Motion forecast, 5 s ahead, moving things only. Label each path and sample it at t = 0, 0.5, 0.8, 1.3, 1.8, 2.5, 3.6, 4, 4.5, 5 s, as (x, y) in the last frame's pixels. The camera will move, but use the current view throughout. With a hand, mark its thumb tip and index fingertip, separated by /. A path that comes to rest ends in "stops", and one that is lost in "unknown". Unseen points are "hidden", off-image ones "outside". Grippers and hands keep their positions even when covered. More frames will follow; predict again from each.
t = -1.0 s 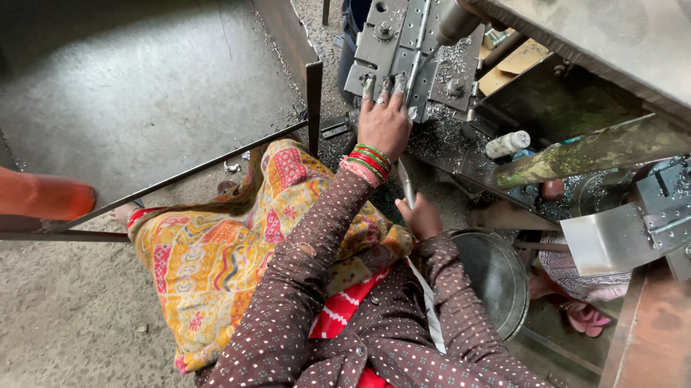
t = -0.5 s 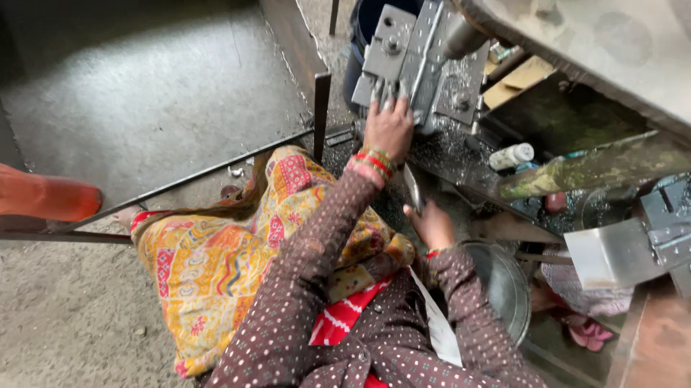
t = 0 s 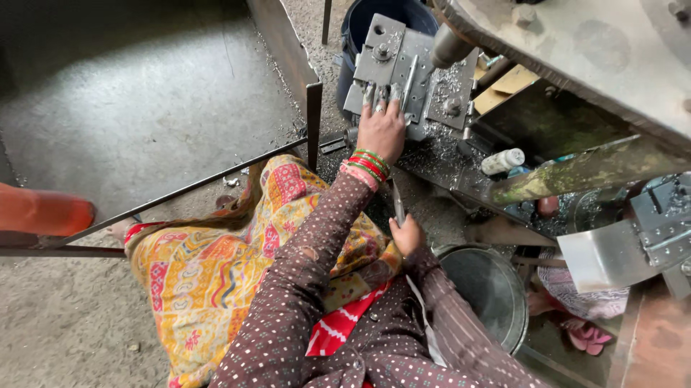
steel hinge with holes: (409, 83) (415, 66) (417, 51) (420, 48) (408, 122) (384, 85) (409, 91) (409, 84) (406, 75) (414, 73)
metal lever handle: (397, 204) (397, 200) (408, 191) (401, 200) (409, 191) (409, 188) (406, 187) (398, 194) (395, 200) (405, 197)
left hand: (399, 120)/(397, 114) (402, 104)/(402, 101) (400, 89)/(401, 89) (402, 82)/(402, 83) (392, 142)/(397, 127) (386, 108)/(371, 75) (401, 124)/(395, 109) (398, 120)/(393, 109) (397, 108)/(394, 98) (402, 110)/(401, 99)
right hand: (393, 217)/(408, 217) (387, 213)/(400, 215) (401, 212)/(418, 216) (396, 211)/(409, 216) (401, 209)/(419, 203) (401, 207)/(419, 204) (399, 209)/(415, 207) (389, 209)/(401, 210) (390, 212)/(403, 213) (399, 218)/(411, 218)

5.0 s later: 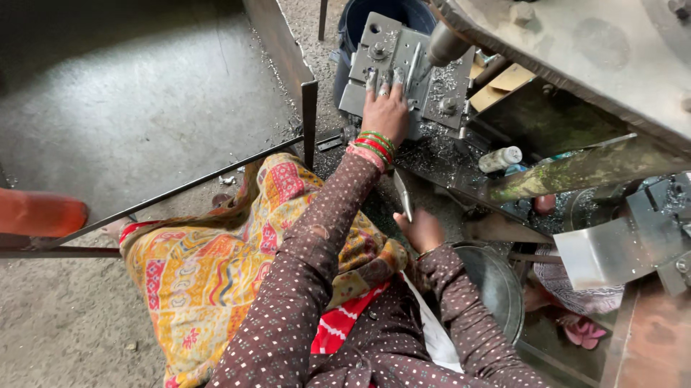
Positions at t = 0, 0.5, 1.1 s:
steel hinge with holes: (411, 71) (414, 65) (416, 43)
left hand: (399, 109)/(398, 98) (396, 107)/(397, 98) (383, 118)/(392, 101)

